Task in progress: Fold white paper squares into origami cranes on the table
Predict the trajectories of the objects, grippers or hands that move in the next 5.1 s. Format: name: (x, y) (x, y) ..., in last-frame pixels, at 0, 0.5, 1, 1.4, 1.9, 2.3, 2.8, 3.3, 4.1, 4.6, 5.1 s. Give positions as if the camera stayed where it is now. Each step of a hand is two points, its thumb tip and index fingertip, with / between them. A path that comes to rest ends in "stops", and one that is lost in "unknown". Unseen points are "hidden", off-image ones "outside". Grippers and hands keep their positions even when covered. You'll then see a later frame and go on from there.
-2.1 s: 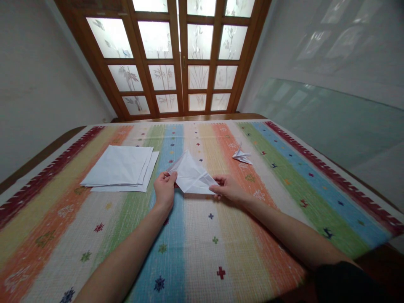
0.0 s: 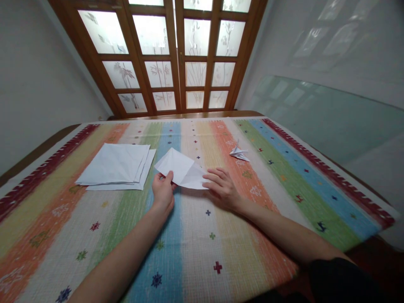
partly folded white paper square: (183, 171) (186, 172) (188, 172) (192, 165) (191, 175) (191, 174) (191, 175) (194, 175) (185, 182) (195, 174) (189, 176)
left hand: (172, 171)/(167, 171) (195, 191)/(199, 187) (189, 188)/(196, 182) (183, 174)/(176, 167) (193, 188)/(191, 189) (190, 183)/(186, 188) (194, 190)/(198, 177) (192, 188)/(197, 183) (173, 164)/(171, 168) (200, 185)/(187, 163) (197, 189)/(195, 164)
right hand: (207, 188)/(201, 189) (204, 177)/(202, 167) (216, 170)/(215, 160) (207, 186)/(203, 177) (206, 183)/(201, 183) (205, 174)/(204, 171) (205, 175)/(205, 172) (217, 173)/(216, 168) (193, 187)/(189, 170) (196, 174)/(196, 172) (189, 187)/(191, 173)

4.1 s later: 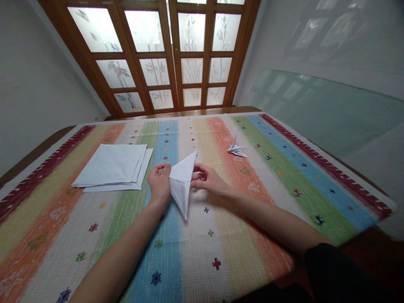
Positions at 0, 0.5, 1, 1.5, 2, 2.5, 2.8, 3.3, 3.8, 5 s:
partly folded white paper square: (182, 180) (192, 172) (187, 174) (191, 173) (194, 173) (201, 171) (204, 171) (192, 181) (193, 183) (194, 179)
left hand: (169, 163)/(168, 167) (198, 183)/(184, 161) (195, 187)/(192, 162) (198, 191)/(186, 160) (199, 192)/(186, 160) (202, 193)/(193, 163) (203, 194)/(199, 168) (178, 179)/(187, 171) (184, 187)/(185, 186) (193, 196)/(194, 184)
right hand: (190, 185)/(186, 169) (193, 172)/(194, 170) (187, 185)/(188, 172) (187, 186)/(189, 165) (196, 179)/(192, 165) (194, 173)/(211, 155) (199, 168)/(212, 155) (202, 173)/(193, 167) (207, 181)/(197, 180) (205, 191)/(197, 189)

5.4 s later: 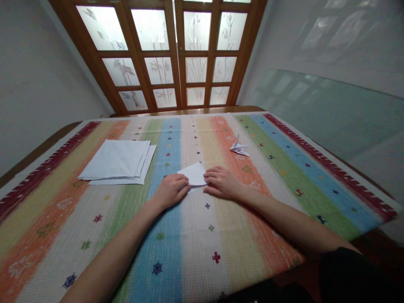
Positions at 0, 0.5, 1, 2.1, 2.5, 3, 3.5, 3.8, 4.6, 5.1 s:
partly folded white paper square: (194, 175) (195, 177) (193, 174) (199, 178) (199, 178) (200, 178) (202, 177) (201, 177) stops
left hand: (189, 187)/(189, 188) (188, 178)/(185, 178) (202, 193)/(199, 180) (198, 191)/(195, 183) (200, 190)/(196, 181) (200, 192)/(201, 180) (201, 196)/(202, 181) (202, 195)/(202, 179) (200, 192)/(197, 172) (200, 193)/(197, 177)
right hand: (203, 191)/(205, 186) (201, 179)/(205, 180) (199, 169)/(192, 161) (207, 173)/(204, 174) (202, 172)/(199, 172) (201, 172)/(201, 173) (207, 170)/(210, 166) (207, 172)/(205, 168) (207, 177)/(201, 169) (203, 184)/(201, 179)

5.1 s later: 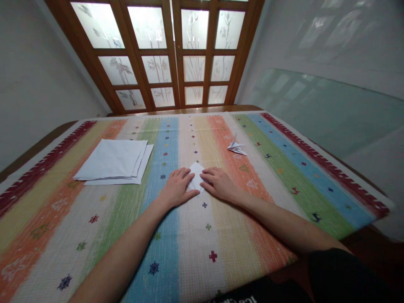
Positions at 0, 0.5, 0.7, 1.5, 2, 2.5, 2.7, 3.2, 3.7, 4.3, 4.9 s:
left hand: (198, 192)/(195, 176) (196, 189)/(193, 175) (195, 187)/(194, 176) (196, 188)/(194, 176) (199, 192)/(195, 176) (199, 194)/(194, 176) (199, 195)/(194, 176) (199, 195)/(193, 176) (197, 198)/(191, 165) (195, 197)/(191, 170) (190, 185)/(184, 184)
right hand: (201, 183)/(199, 178) (201, 184)/(199, 179) (201, 184)/(200, 180) (202, 184)/(199, 178) (202, 185)/(199, 178) (202, 185)/(200, 174) (202, 184)/(201, 169) (202, 183)/(202, 178) (199, 192)/(196, 184) (198, 198)/(195, 191) (202, 189)/(204, 185)

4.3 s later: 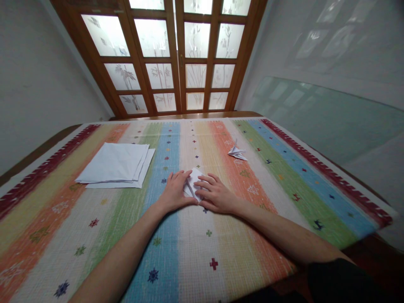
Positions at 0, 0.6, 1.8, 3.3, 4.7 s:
left hand: (196, 202)/(192, 175) (190, 190)/(185, 189) (191, 188)/(191, 186) (190, 193)/(187, 167) (190, 194)/(196, 177)
right hand: (199, 204)/(196, 196) (203, 194)/(205, 190) (201, 190)/(201, 193) (188, 198)/(182, 183) (203, 194)/(201, 192)

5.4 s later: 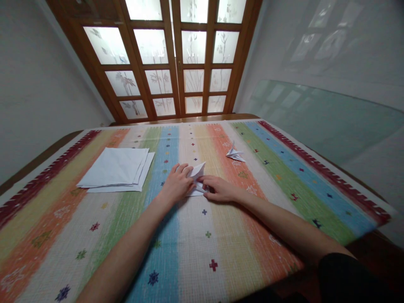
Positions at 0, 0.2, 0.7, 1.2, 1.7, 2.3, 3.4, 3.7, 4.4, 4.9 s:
left hand: (195, 185)/(193, 186) (195, 184)/(194, 184) (192, 181)/(196, 176) (192, 176)/(192, 156) (197, 180)/(199, 175) (190, 169)/(185, 167) (195, 164)/(193, 162) (191, 162)/(192, 163) (193, 164)/(193, 166) (191, 170)/(193, 172)
right hand: (206, 195)/(204, 193) (204, 192)/(204, 193) (205, 195)/(197, 193) (207, 195)/(197, 194) (207, 195)/(198, 195) (206, 195)/(197, 194) (206, 195)/(197, 194) (207, 195)/(197, 194) (196, 169)/(197, 159) (196, 159)/(195, 164)

